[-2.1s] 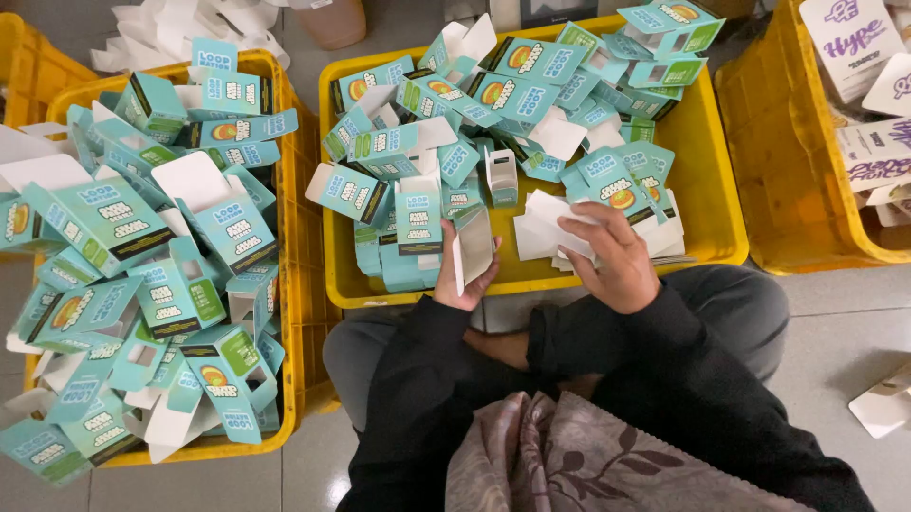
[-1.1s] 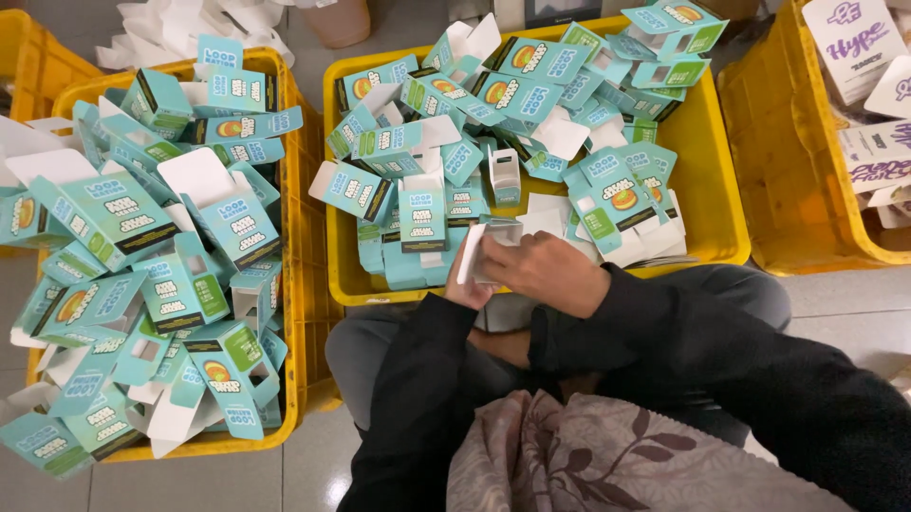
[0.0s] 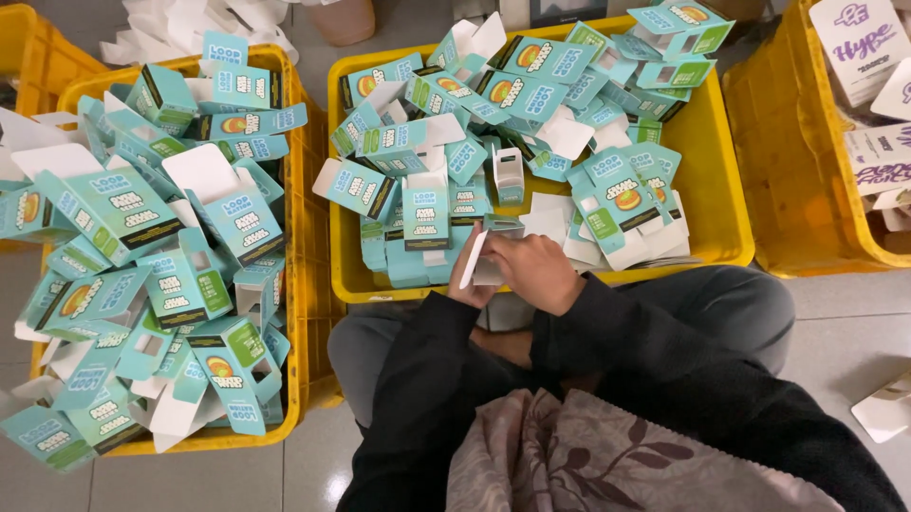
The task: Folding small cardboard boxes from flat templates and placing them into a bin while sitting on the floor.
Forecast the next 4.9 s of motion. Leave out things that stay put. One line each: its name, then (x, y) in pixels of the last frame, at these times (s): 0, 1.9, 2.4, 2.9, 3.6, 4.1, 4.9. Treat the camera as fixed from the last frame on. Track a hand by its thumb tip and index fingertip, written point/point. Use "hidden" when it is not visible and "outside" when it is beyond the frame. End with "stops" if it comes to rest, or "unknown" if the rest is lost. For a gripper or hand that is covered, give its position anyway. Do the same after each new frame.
teal cardboard box: (491, 252) (550, 120) (540, 79) (458, 52) (464, 68) stops
teal cardboard box: (619, 192) (619, 192) (619, 192) (619, 192) (619, 192) (633, 189) (547, 251)
right hand: (492, 257)/(494, 255) (550, 146)/(555, 129) (535, 94)/(558, 85) (388, 96)/(379, 88) (602, 183)/(621, 168) (593, 216)/(655, 162) (541, 250)/(533, 217)

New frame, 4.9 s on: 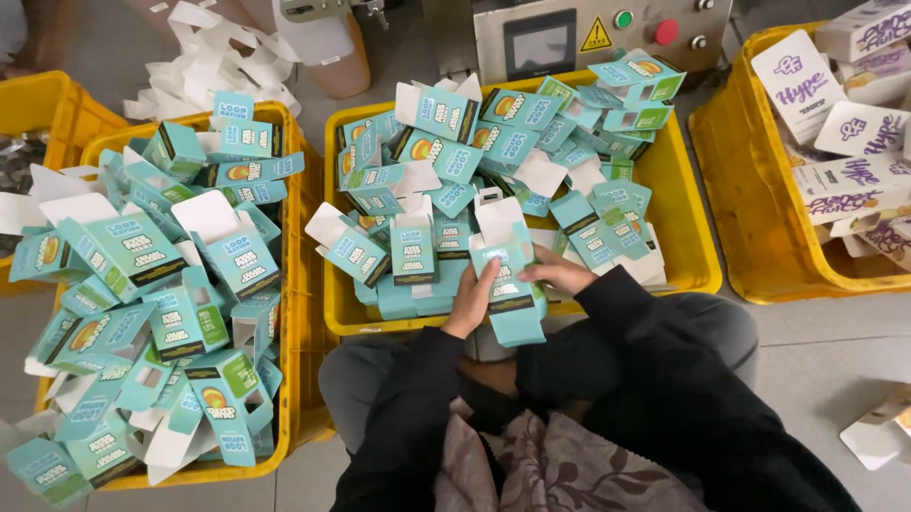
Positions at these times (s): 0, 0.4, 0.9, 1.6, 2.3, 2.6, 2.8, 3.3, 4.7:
teal cardboard box: (505, 272) (488, 266) (487, 273) (504, 250) (495, 286) (495, 291) (493, 286) (497, 275) (496, 272)
left hand: (493, 261)/(498, 252) (491, 259)/(448, 234) (484, 263)/(457, 236) (490, 271)/(475, 248) (499, 280)/(479, 252) (494, 278)/(481, 254) (495, 272)/(466, 241) (518, 308)/(471, 242) (517, 312)/(463, 246)
right hand: (514, 275)/(510, 244) (507, 267)/(505, 218) (511, 263)/(498, 224) (518, 252)/(509, 240) (502, 284)/(505, 257) (503, 286)/(517, 227) (499, 278)/(507, 231) (516, 248)/(515, 245) (519, 250)/(502, 239)

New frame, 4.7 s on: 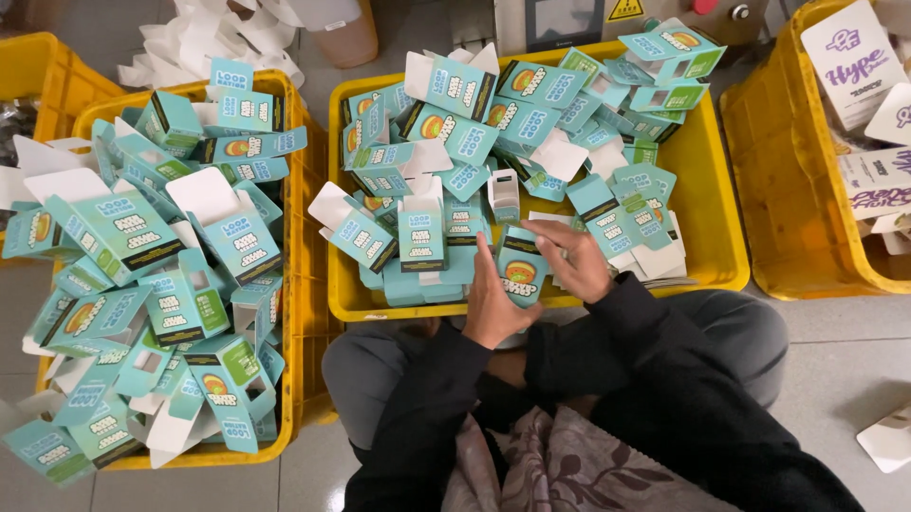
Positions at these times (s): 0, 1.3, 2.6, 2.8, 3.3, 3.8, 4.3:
teal cardboard box: (520, 266) (518, 273) (475, 241) (472, 241) (491, 245) stops
white card insert: hidden hidden (530, 241) (539, 226) (544, 226) (585, 235) (533, 269)
left hand: (535, 302)/(480, 231) (533, 307)/(496, 230) (453, 235)/(489, 228) (443, 230)/(487, 227) (459, 237)/(482, 228) stops
right hand: (541, 239)/(524, 226) (527, 251)/(513, 242) (537, 260)/(541, 224) (536, 243)/(549, 214) (540, 239)/(555, 216) (587, 246)/(580, 222) (533, 290)/(531, 274)

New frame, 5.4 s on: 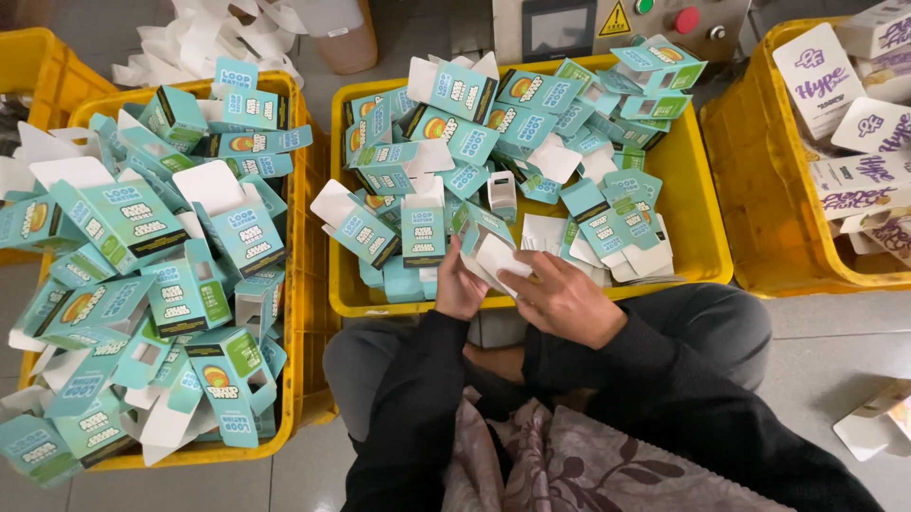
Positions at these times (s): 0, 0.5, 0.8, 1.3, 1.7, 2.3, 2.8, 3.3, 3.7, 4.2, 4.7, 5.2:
teal cardboard box: (485, 240) (496, 238) (499, 235) (499, 244) (541, 236) (368, 189) (368, 224) (365, 240) (374, 242) (375, 259) stops
teal cardboard box: (611, 216) (611, 216) (611, 216) (611, 216) (611, 216) (611, 216) (611, 216) (609, 207) (640, 185) (563, 220) (527, 246) (542, 245)
left hand: (453, 232)/(469, 223) (474, 239)/(476, 225) (477, 237)/(479, 225) (492, 243)/(483, 225) (529, 276)/(501, 227) (403, 205)/(338, 190) (399, 213)/(335, 202) (389, 218)/(326, 211) (385, 218)/(333, 208) (517, 262)/(521, 262) (515, 283)/(504, 251) (530, 270)/(484, 221)
right hand: (516, 292)/(500, 277) (521, 266)/(514, 263) (520, 259)/(519, 260) (523, 291)/(521, 280) (547, 267)/(541, 255) (601, 222)/(601, 211) (586, 244)/(597, 234) (584, 241)/(643, 201) (615, 217)/(661, 206) (532, 261)/(545, 241) (522, 268)/(514, 228) (533, 250)/(537, 204)

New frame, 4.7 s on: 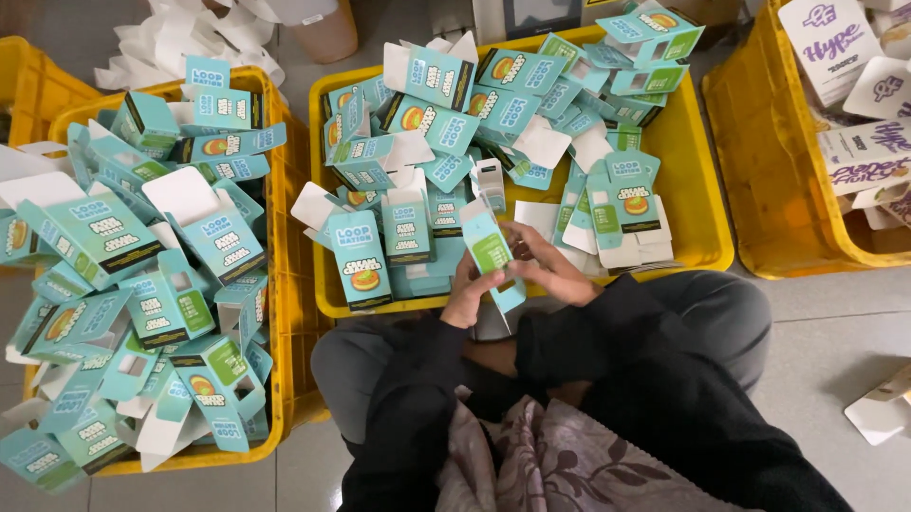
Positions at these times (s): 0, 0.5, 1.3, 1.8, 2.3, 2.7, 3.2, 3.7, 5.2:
teal cardboard box: (491, 253) (492, 263) (505, 287) (512, 272) (506, 265) (509, 266) (511, 268) (511, 270) (489, 271)
left hand: (505, 277)/(494, 244) (514, 267)/(467, 217) (512, 269)/(472, 231) (537, 302)/(491, 230) (536, 302)/(492, 229) (533, 305)/(494, 230) (534, 306)/(498, 231) (536, 309)/(502, 233) (528, 303)/(486, 228)
right hand: (507, 265)/(499, 222) (519, 244)/(521, 196) (520, 241)/(525, 212) (533, 220)/(524, 220) (528, 229)/(520, 222) (529, 231)/(522, 224) (528, 234)/(526, 228) (523, 232)/(529, 232) (507, 261)/(497, 235)

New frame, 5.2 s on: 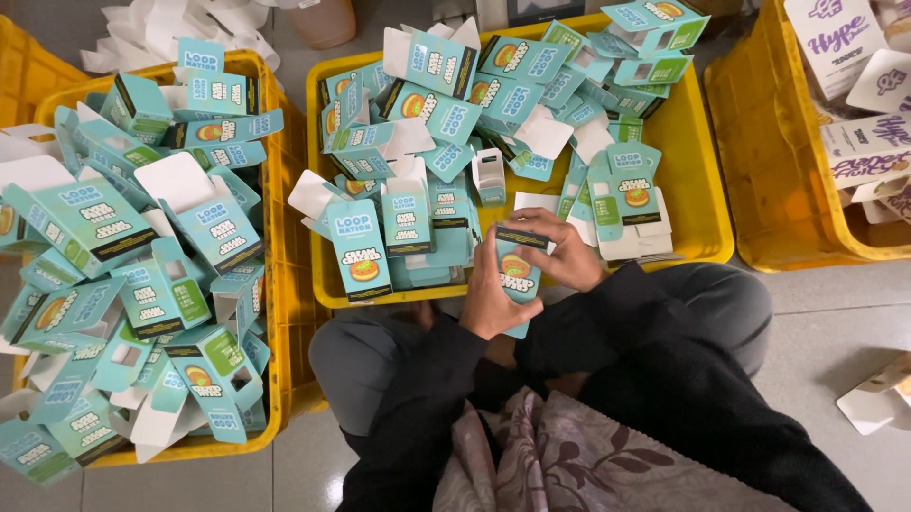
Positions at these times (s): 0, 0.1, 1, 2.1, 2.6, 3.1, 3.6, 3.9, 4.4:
teal cardboard box: (517, 266) (518, 264) (451, 222) (455, 224) (467, 233) (460, 232) (454, 229) (455, 226) (472, 239)
white card insert: hidden hidden (581, 243) (584, 241) (529, 198) (501, 226) (516, 205) (527, 188) (484, 254)
stack of flat teal box templates: (626, 192) (626, 192) (652, 175) (654, 185) stops
left hand: (536, 295)/(493, 218) (534, 294)/(490, 218) (423, 217)/(459, 212) (424, 212)/(465, 210) (441, 219)/(483, 222) (436, 219)/(475, 229) (428, 218)/(472, 219) (427, 217)/(467, 218) (443, 219)/(474, 224)
right hand: (515, 253)/(505, 226) (512, 254)/(503, 225) (600, 198)/(597, 193) (576, 222)/(570, 214) (551, 195)/(549, 175) (523, 230)/(504, 221) (524, 221)/(516, 194) (543, 205)/(530, 185) (515, 260)/(487, 265)

